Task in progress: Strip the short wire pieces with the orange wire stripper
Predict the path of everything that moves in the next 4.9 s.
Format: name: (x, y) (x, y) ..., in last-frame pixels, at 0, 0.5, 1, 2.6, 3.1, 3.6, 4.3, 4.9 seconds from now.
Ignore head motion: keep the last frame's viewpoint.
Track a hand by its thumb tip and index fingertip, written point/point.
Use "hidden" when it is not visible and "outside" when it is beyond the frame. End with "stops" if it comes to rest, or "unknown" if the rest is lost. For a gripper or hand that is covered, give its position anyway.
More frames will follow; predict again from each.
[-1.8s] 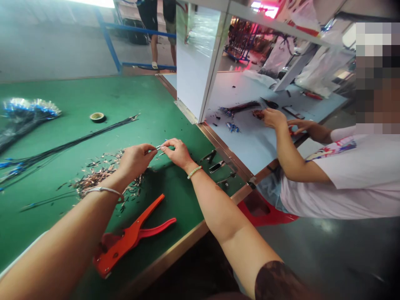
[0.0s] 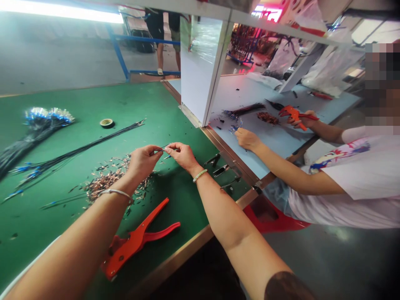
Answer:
long black wire with blue tip: (93, 192) (93, 193) (93, 194) (59, 236) (65, 234) stops
short blue-tipped wire piece: (166, 148) (164, 149) (165, 148) (168, 158) stops
left hand: (163, 152)/(162, 151) (162, 150)/(162, 151) (159, 151)/(159, 151) (117, 212)/(124, 217) (119, 214)/(125, 223) (120, 214)/(126, 221) stops
right hand: (164, 149)/(165, 150) (164, 151)/(164, 149) (169, 148)/(167, 148) (176, 157)/(175, 159) (181, 153)/(174, 154) (182, 152)/(174, 156) (181, 154)/(172, 159) (178, 156)/(168, 158)

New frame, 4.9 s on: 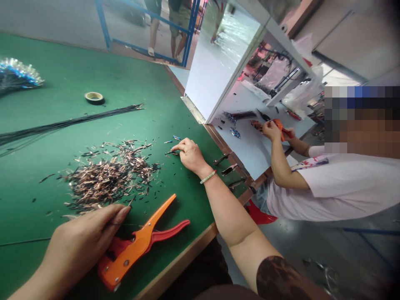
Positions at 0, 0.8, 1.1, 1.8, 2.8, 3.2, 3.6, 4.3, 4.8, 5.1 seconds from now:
orange wire stripper: (141, 242) (141, 242) (141, 242) (141, 242) (141, 242) (141, 242) (141, 242) (140, 242) (166, 179) (147, 180)
long black wire with blue tip: (45, 239) (42, 239) (43, 239) (45, 238) (43, 240) (43, 240) (35, 246) outside outside outside
right hand: (182, 151)/(171, 151) (175, 146)/(170, 143) (187, 146)/(179, 139) (185, 147)/(177, 138) (179, 145)/(177, 136) (171, 147)/(172, 140) (176, 142)/(174, 133) (150, 247)/(140, 222) (165, 196)/(157, 185) (146, 205)/(137, 189)

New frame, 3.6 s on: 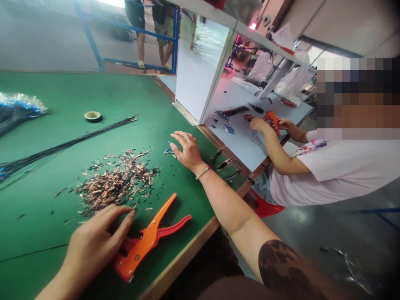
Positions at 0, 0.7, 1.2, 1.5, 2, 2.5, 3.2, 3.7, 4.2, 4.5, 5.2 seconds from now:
orange wire stripper: (148, 238) (148, 239) (163, 178) (146, 180) (153, 187) (144, 198) (132, 191) (129, 190) stops
long black wire with blue tip: (59, 246) (15, 261) outside outside outside outside outside outside outside outside outside
left hand: (133, 215)/(132, 215) (123, 207)/(127, 202) (105, 206)/(114, 200) (100, 208)/(106, 200) (95, 209)/(99, 198) (98, 208)/(107, 200) (97, 216)/(109, 201) (100, 222)/(115, 208) (93, 226)/(112, 213) (96, 226)/(114, 218) (102, 221)/(115, 211)
right hand: (171, 146)/(169, 138) (158, 243)/(146, 221) (164, 193)/(157, 186) (147, 201)/(138, 190) (148, 207)/(142, 195) (142, 233)/(130, 208) (129, 227)/(119, 211) (129, 225)/(120, 214) (124, 221)/(127, 218) (120, 219)/(134, 220) (119, 217)/(142, 216)

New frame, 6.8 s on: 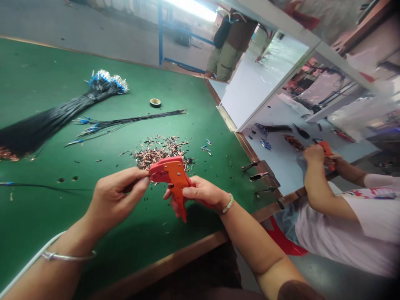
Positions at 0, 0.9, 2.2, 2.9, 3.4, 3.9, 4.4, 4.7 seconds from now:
orange wire stripper: (177, 181) (180, 175) (180, 177) (180, 176) (187, 171) (180, 176) stops
long black wire with blue tip: (72, 190) (75, 185) (77, 178) (79, 174) (76, 174) (76, 174) (76, 175) (76, 178)
left hand: (146, 179)/(151, 180) (148, 173)/(150, 171) (145, 174)/(153, 167) (143, 172)/(150, 168) (141, 172)/(147, 167) (145, 172)/(151, 166) (146, 174)/(152, 168) (146, 175)/(152, 169)
right hand: (182, 192)/(166, 199) (177, 190)/(182, 196) (184, 192)/(168, 197) (179, 192)/(172, 196) (190, 182)/(172, 184) (182, 193)/(165, 191) (180, 192)/(166, 196) (179, 193)/(168, 198)

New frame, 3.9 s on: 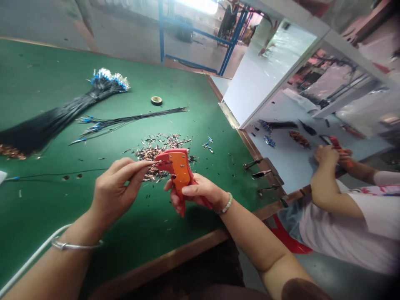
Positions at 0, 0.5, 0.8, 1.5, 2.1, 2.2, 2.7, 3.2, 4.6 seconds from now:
orange wire stripper: (181, 174) (180, 176) (180, 176) (180, 175) (191, 168) (175, 196) (169, 214) stops
long black wire with blue tip: (78, 172) (78, 173) (79, 176) (81, 171) (73, 171) (71, 170) (85, 178) (87, 194) (83, 192)
left hand: (146, 170)/(152, 164) (147, 172)/(153, 165) (147, 172)/(153, 167) (147, 172)/(153, 168) (141, 167)/(146, 162) (139, 166)/(145, 160) (155, 178)/(160, 172) (162, 184)/(166, 179) (148, 170)/(151, 162)
right hand: (182, 191)/(166, 189) (180, 190)/(167, 194) (180, 191)/(170, 196) (175, 194)/(186, 197) (192, 180)/(177, 178) (177, 215)/(171, 191) (173, 183)/(174, 172) (168, 175)/(171, 183) (178, 225)/(177, 197)

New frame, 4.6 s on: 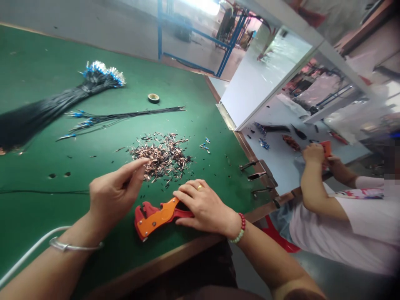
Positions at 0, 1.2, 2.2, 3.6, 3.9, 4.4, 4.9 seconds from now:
orange wire stripper: (166, 214) (173, 163) (166, 170) (179, 173) (177, 176) (177, 177) (180, 172)
long black wire with blue tip: (72, 192) (67, 197) (62, 200) (59, 194) (63, 194) (66, 194) (71, 191)
left hand: (143, 169)/(147, 161) (146, 172)/(148, 169) (153, 180)/(155, 177) (145, 169)/(147, 171) (148, 172)/(151, 175) (148, 172)/(150, 177) (145, 168)/(148, 164)
right hand: (173, 226)/(172, 197) (169, 185)/(160, 174) (164, 188)/(158, 184) (173, 188)/(166, 189) (173, 192)/(164, 194) (168, 186)/(162, 192) (167, 183)/(174, 189)

